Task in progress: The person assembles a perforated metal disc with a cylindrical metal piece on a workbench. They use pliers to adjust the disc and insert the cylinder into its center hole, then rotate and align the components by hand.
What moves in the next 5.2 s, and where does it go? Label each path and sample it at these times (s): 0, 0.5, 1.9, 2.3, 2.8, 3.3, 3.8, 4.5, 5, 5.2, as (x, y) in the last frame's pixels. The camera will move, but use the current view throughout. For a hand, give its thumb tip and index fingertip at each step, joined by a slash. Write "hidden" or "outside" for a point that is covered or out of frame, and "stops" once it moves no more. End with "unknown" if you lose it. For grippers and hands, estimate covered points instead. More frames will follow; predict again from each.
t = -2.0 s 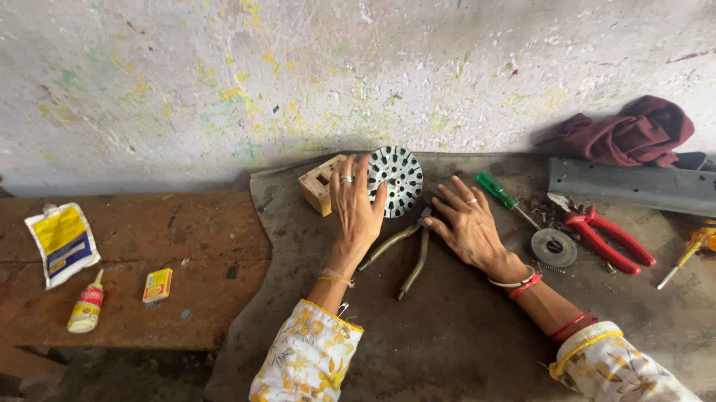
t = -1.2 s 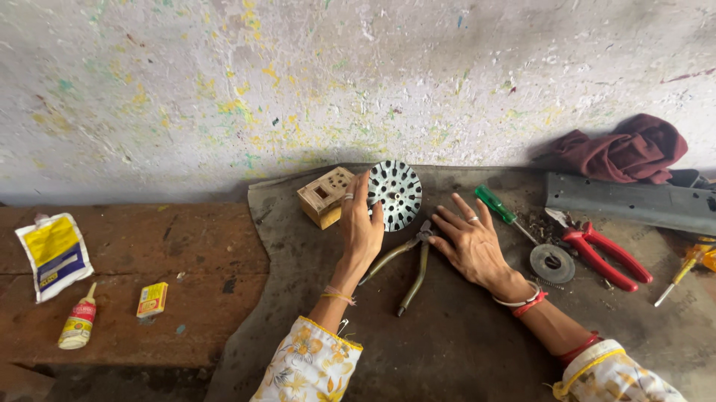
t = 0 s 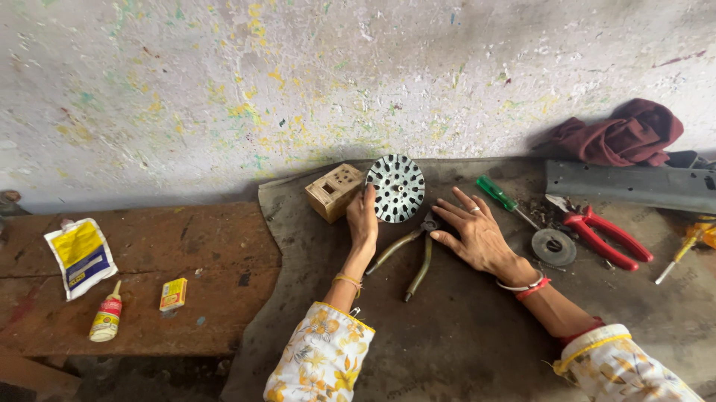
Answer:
small dark piece of sandpaper: hidden hidden (436, 211) (439, 208) (418, 152) (433, 157) (422, 167) (422, 168) (415, 170) (424, 166)
left hand: (369, 185)/(377, 197) (364, 183)/(382, 195) (403, 195)/(367, 171) (432, 214)/(419, 212) (389, 149)/(380, 155) (393, 161)/(393, 170) (396, 170)/(392, 169) stops
right hand: (434, 236)/(436, 206) (430, 238)/(431, 212) (441, 218)/(435, 199) (446, 215)/(439, 193) (419, 149)/(422, 144) (437, 159)/(440, 154) (418, 174)/(434, 178) (418, 174)/(446, 142) (413, 178)/(432, 148) (420, 175)/(438, 144)

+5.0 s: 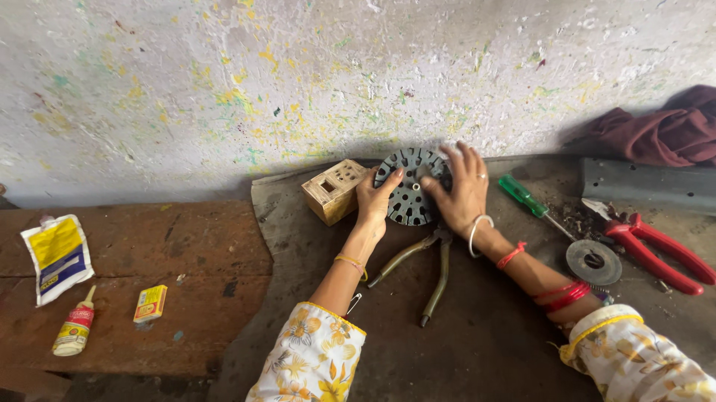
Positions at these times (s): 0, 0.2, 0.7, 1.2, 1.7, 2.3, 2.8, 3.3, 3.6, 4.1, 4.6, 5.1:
small dark piece of sandpaper: (426, 173) (437, 168) (425, 175) (436, 169) (438, 168) (427, 180) (432, 168) (438, 164) (436, 167) (431, 171) (435, 168) (429, 168)
right hand: (424, 182)/(446, 148) (432, 178)/(453, 143) (422, 184)/(441, 149) (433, 175)/(441, 158) (432, 177)/(436, 161) (425, 187)/(434, 159) (430, 175)/(438, 161) (432, 168)/(437, 160) (430, 177)/(437, 159) (428, 177)/(435, 163) (429, 183)/(442, 157) (429, 184)/(426, 174)

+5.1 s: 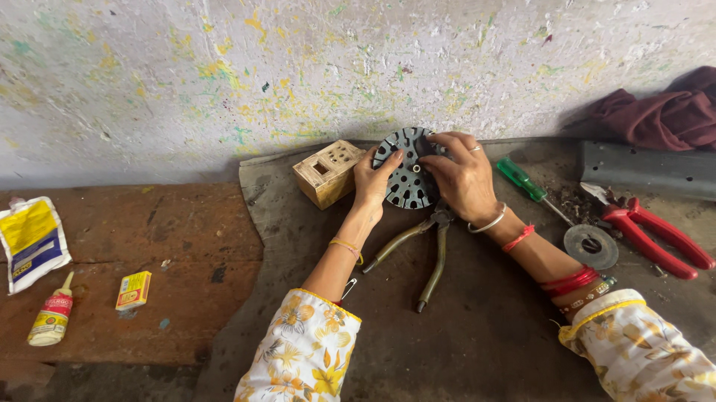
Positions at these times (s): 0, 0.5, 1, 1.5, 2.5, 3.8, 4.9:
small dark piece of sandpaper: (428, 150) (425, 144) (430, 131) (434, 127) (413, 142) (425, 148) (412, 153)
left hand: (401, 153)/(396, 150) (401, 154)/(396, 150) (400, 154)/(395, 152) (394, 149)/(395, 152) (384, 143)/(394, 154) (392, 146)/(397, 152) (392, 145)/(398, 151)
right hand: (429, 167)/(426, 156) (427, 166)/(420, 141) (427, 167)/(424, 129) (428, 165)/(428, 125) (427, 173)/(412, 145) (424, 180)/(424, 141) (432, 180)/(420, 147)

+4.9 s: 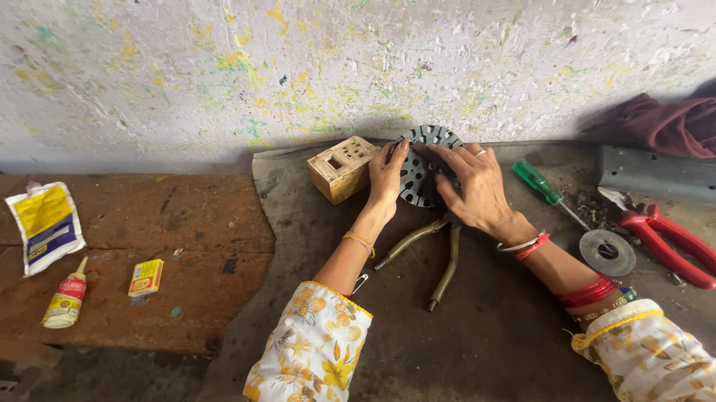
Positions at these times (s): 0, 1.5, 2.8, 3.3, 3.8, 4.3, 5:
small dark piece of sandpaper: (425, 152) (424, 177) (423, 173) (423, 170) (427, 168) (420, 160) (418, 165)
right hand: (445, 179)/(434, 145) (428, 182)/(427, 170) (448, 184)/(427, 170) (436, 179)/(431, 165) (434, 179)/(435, 164) (431, 172)/(441, 165) (429, 171)/(438, 163)

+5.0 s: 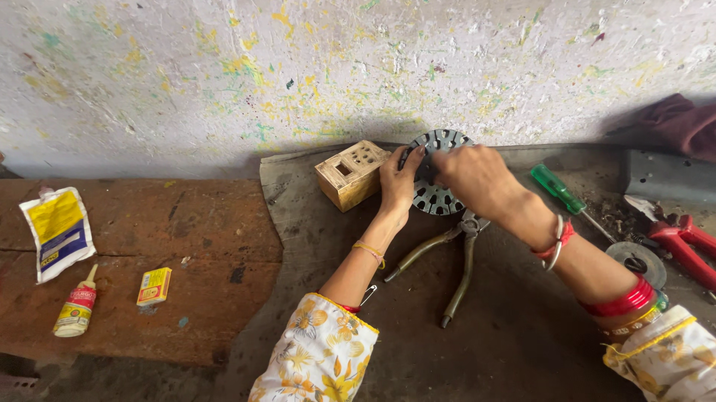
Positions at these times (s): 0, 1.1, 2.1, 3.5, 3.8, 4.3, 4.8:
perforated metal disc with shaft: (442, 171) (439, 168) (445, 171) (427, 155) (430, 155) (426, 157) (424, 166)
small dark piece of sandpaper: (428, 169) (433, 168) (460, 134) (441, 157) (454, 152) hidden hidden
left hand: (421, 149)/(424, 152) (418, 147)/(422, 149) (424, 148)/(426, 149) (434, 156)/(430, 140) (436, 159)/(432, 141) (424, 164)/(427, 145) (429, 165)/(429, 144)
right hand: (440, 175)/(450, 166) (430, 164)/(461, 177) (462, 161)/(454, 137) (443, 164)/(443, 129) (443, 163)/(451, 123) (421, 204)/(429, 148) (419, 208)/(429, 148)

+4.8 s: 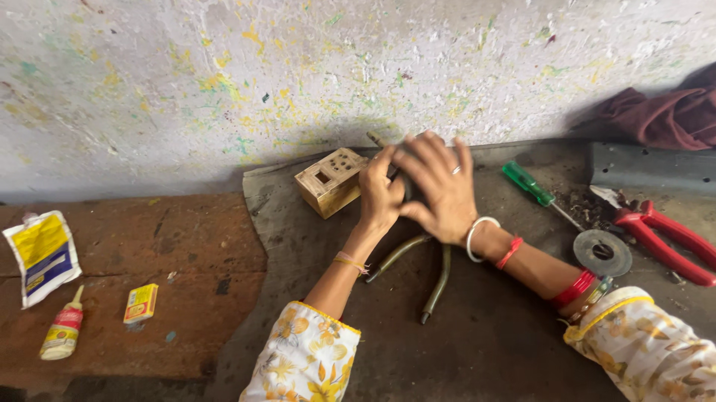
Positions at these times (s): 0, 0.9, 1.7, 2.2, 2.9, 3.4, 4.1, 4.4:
perforated metal disc with shaft: (401, 168) (400, 154) (406, 157) (413, 161) (422, 156) (421, 158) (430, 168) (428, 187)
small dark piece of sandpaper: hidden hidden (422, 167) (428, 170) (458, 157) (455, 161) (463, 143) (447, 153)
left hand: (405, 167)/(404, 146) (404, 160)/(397, 143) (412, 161)/(405, 147) (419, 166)/(413, 145) (421, 162)/(415, 144) (419, 160)/(411, 145) (426, 186)/(421, 167) (420, 199)/(409, 147)
right hand: (396, 208)/(403, 150) (401, 206)/(414, 138) (410, 194)/(421, 134) (413, 194)/(428, 131) (457, 169)/(464, 117) (461, 146)/(458, 137) (471, 146)/(475, 137) (457, 153)/(458, 147)

